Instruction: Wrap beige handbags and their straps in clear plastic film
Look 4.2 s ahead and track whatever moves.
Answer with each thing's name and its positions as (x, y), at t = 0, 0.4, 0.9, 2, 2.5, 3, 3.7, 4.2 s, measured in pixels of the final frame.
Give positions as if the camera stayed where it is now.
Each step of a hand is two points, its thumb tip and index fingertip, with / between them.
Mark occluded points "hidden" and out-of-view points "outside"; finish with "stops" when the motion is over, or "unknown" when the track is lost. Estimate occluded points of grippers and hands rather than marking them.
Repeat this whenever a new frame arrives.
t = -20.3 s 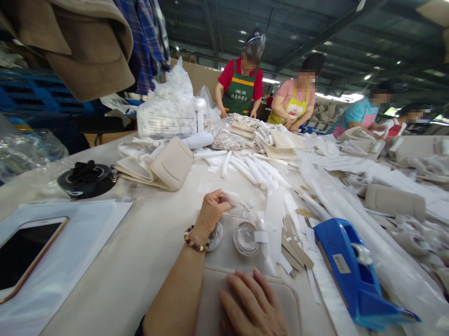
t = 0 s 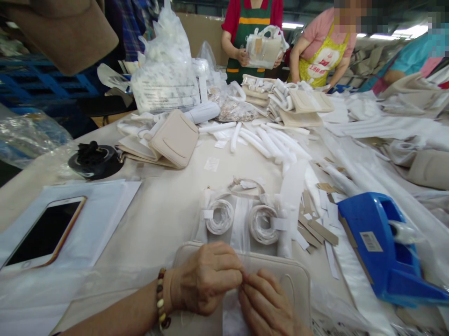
clear plastic film strip: (240, 269) (238, 275) (237, 323) outside (235, 301) (237, 267) (235, 281) (235, 279)
left hand: (231, 282)/(233, 292) (240, 286)/(244, 290) (238, 305)/(249, 275) outside/(247, 278) (226, 315)/(247, 280) (222, 304)/(245, 274) (206, 330)/(221, 324) (215, 335)/(238, 319)
right hand: (252, 304)/(237, 301) (250, 327)/(235, 311) outside outside outside (234, 304)/(226, 314) (236, 307)/(232, 320) (235, 303)/(232, 315)

